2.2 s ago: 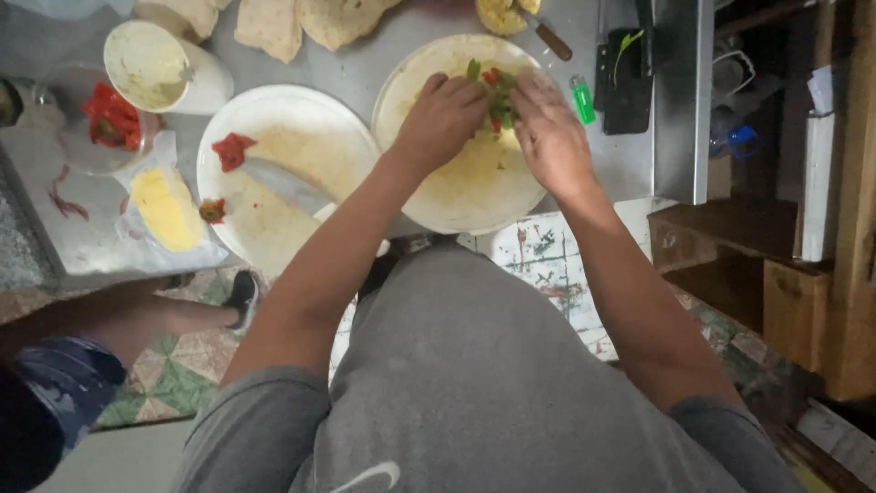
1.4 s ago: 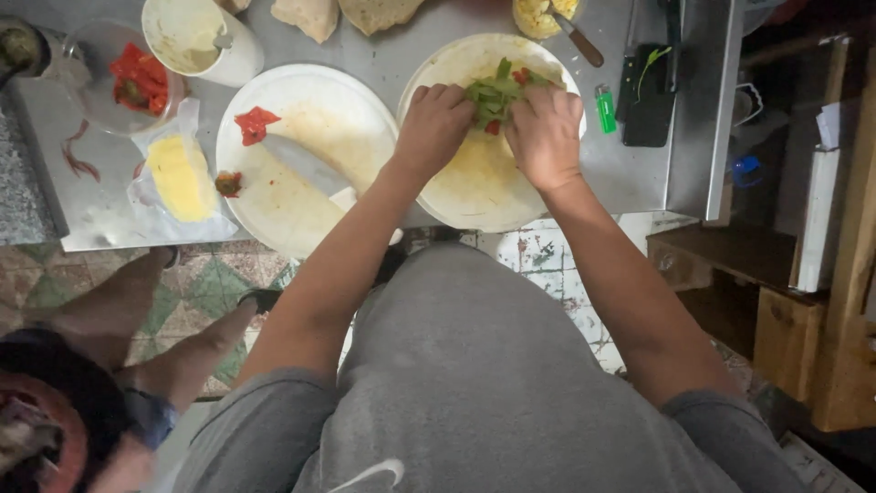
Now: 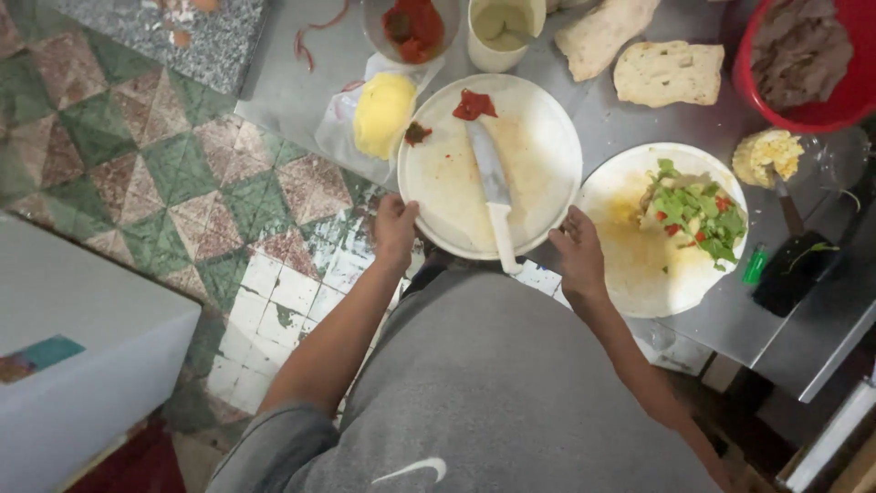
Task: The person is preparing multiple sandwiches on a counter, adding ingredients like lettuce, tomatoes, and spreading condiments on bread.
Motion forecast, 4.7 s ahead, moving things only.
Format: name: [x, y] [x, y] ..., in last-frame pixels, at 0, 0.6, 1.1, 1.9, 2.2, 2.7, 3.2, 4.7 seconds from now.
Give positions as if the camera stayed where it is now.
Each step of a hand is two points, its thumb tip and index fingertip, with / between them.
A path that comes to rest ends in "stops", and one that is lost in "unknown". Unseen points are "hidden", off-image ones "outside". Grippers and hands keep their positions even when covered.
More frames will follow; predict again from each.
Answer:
cut bread roll half: [668, 74] [668, 74] [660, 78] [578, 134] [544, 145] stops
white plate with pepper scraps: [490, 167] [467, 147] stops
white-handled kitchen knife: [495, 196] [475, 171] stops
left hand: [412, 202]/[407, 201] [395, 194]/[387, 190] [598, 123]/[639, 44] [565, 175]/[570, 115] [599, 168]/[626, 137] [636, 135]/[639, 150] [673, 151]/[659, 155] [463, 243]/[456, 234]
right hand: [552, 235]/[575, 212] [550, 239]/[572, 216] [610, 316]/[617, 297] [660, 309]/[664, 288] [646, 301]/[652, 281] [633, 370]/[641, 356] [695, 386]/[696, 370] [657, 304]/[663, 277]

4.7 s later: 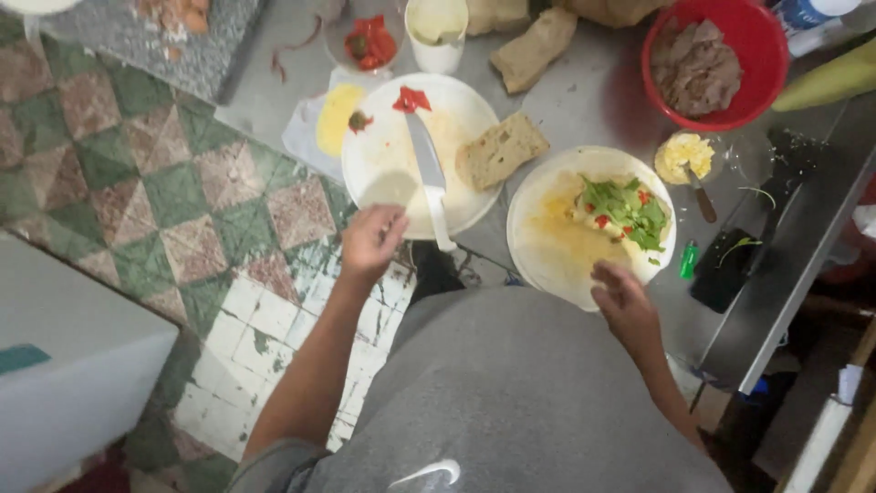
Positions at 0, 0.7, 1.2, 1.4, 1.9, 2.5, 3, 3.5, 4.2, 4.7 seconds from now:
metal spoon: [448, 38] [448, 38] [456, 42] [458, 42] [464, 62] [470, 53] [494, 93] [540, 156] [553, 159] [494, 189]
white tub of mayonnaise: [437, 29] [434, 21] [443, 29] [449, 33] [460, 42] [449, 34] [442, 37] [431, 36] stops
left hand: [405, 218]/[401, 212] [404, 3]/outside [408, 11]/outside [409, 21]/[419, 4] [420, 26]/outside [415, 8]/outside [409, 13]/[410, 23] [391, 23]/outside [458, 153]/[467, 149] [458, 147]/[467, 143]
right hand: [594, 289]/[600, 264] [517, 258]/[530, 239] [453, 73]/[482, 50] [452, 42]/[462, 27] [471, 49]/[465, 53] [490, 57]/[486, 54] [520, 108]/[513, 99] [557, 176]/[557, 168] [569, 181]/[570, 172] [511, 211]/[510, 203]

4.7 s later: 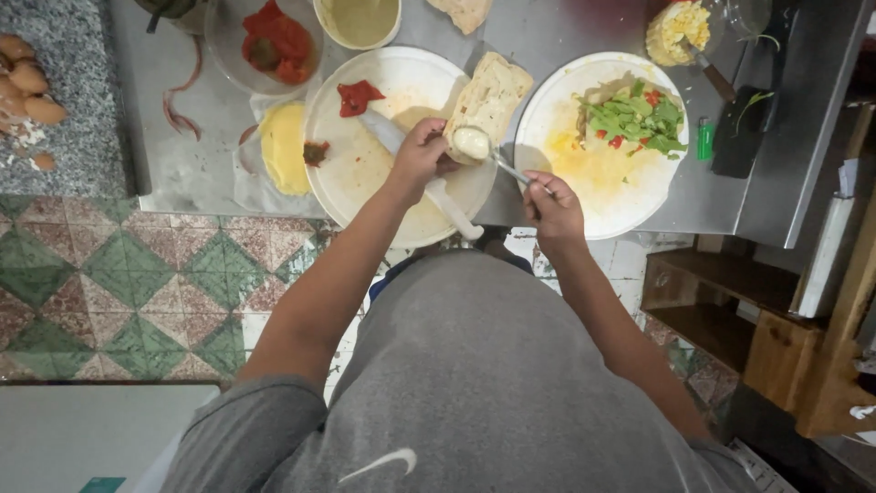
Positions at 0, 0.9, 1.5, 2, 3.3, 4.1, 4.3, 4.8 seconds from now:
metal spoon: [498, 160] [525, 99] [539, 109] [518, 150] [524, 101] [506, 139] [508, 136] [525, 121]
left hand: [447, 138]/[451, 125] [445, 136]/[448, 127] [444, 135]/[448, 128] [441, 132]/[446, 125] [440, 130]/[447, 120] [429, 116]/[442, 109] [426, 114]/[443, 109] [425, 107]/[440, 102]
right hand: [534, 184]/[528, 175] [557, 125]/[550, 113] [565, 140]/[561, 125] [548, 180]/[541, 169] [548, 129]/[539, 113] [543, 167]/[531, 155] [542, 160]/[529, 148] [551, 139]/[537, 131]

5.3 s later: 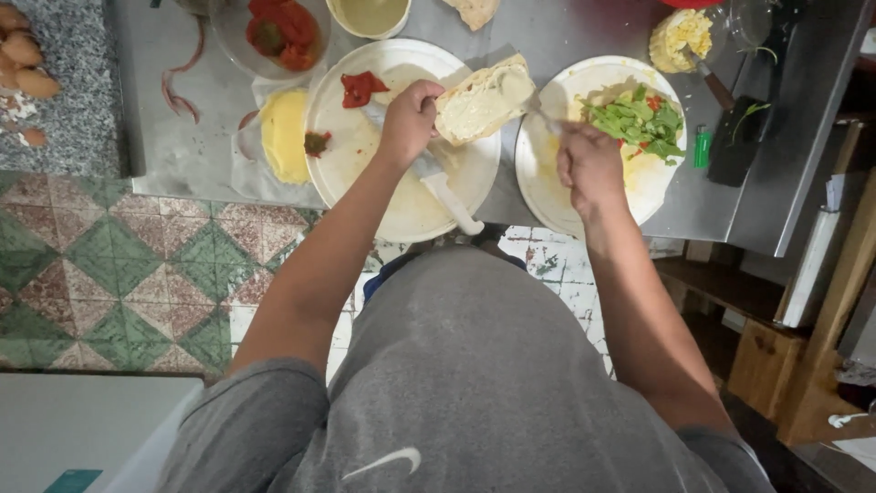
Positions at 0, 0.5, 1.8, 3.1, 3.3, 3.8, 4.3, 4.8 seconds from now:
metal spoon: [537, 112] [483, 138] [529, 133] [540, 133] [527, 137] [439, 45] [400, 9] [477, 130]
left hand: [429, 101]/[444, 91] [424, 102]/[441, 93] [445, 135]/[441, 68] [446, 130]/[439, 66] [446, 129]/[440, 67] [445, 130]/[435, 68] [448, 128]/[434, 69] [454, 125]/[435, 61]
right hand: [562, 132]/[552, 125] [504, 163]/[493, 152] [553, 166]/[544, 157] [553, 174]/[552, 152] [545, 182]/[543, 160] [480, 113]/[463, 72] [443, 84]/[424, 40] [510, 175]/[493, 143]

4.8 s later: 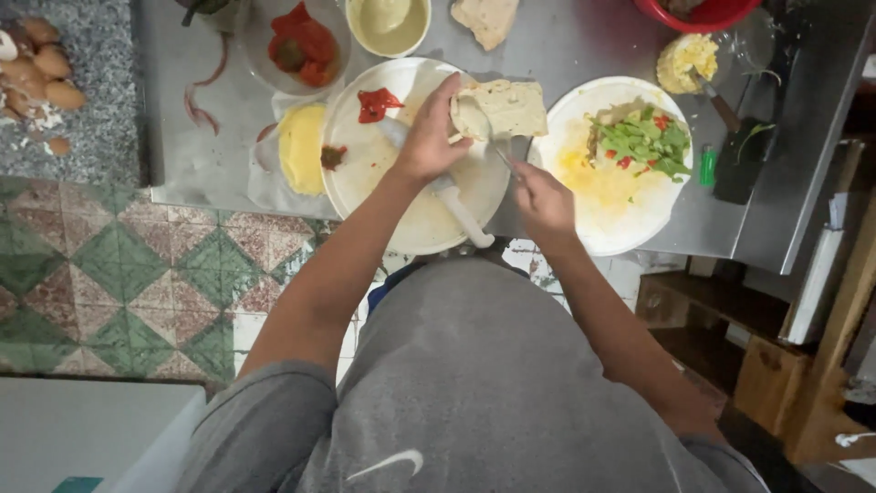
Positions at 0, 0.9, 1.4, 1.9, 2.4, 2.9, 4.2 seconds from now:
metal spoon: [494, 144] [558, 138] [556, 134] [540, 155] [541, 160] [527, 172] [553, 147]
left hand: [470, 139]/[454, 77] [470, 138]/[459, 80] [467, 137]/[461, 82] [469, 136]/[461, 79] [470, 137]/[458, 82] [469, 145]/[472, 94] [466, 137]/[454, 85]
right hand: [525, 188]/[509, 157] [579, 173]/[571, 156] [573, 166]/[567, 148] [566, 197]/[557, 175] [568, 201]/[556, 180] [558, 195]/[544, 186] [566, 184]/[565, 161]

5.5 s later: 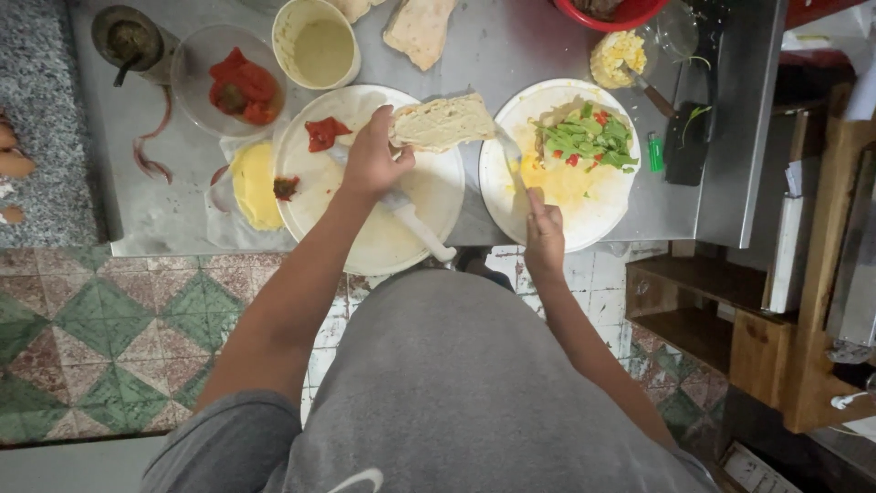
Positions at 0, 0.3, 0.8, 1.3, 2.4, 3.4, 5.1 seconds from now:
cut bread roll half: [442, 122] [440, 126] [444, 128] [446, 129] [459, 117] [447, 142] [360, 170]
metal spoon: [513, 163] [507, 158] [539, 179] [538, 190] [489, 173] [539, 152] [500, 114]
left hand: [412, 150]/[391, 107] [413, 154]/[395, 111] [415, 160]/[400, 103] [429, 168]/[418, 100] [451, 154]/[421, 98] [418, 180]/[396, 107] [303, 159]/[342, 152]
right hand: [529, 216]/[537, 190] [525, 192]/[521, 174] [555, 217]/[551, 197] [534, 234]/[538, 215] [515, 186]/[510, 182] [575, 157]/[567, 150] [527, 161]/[518, 135]

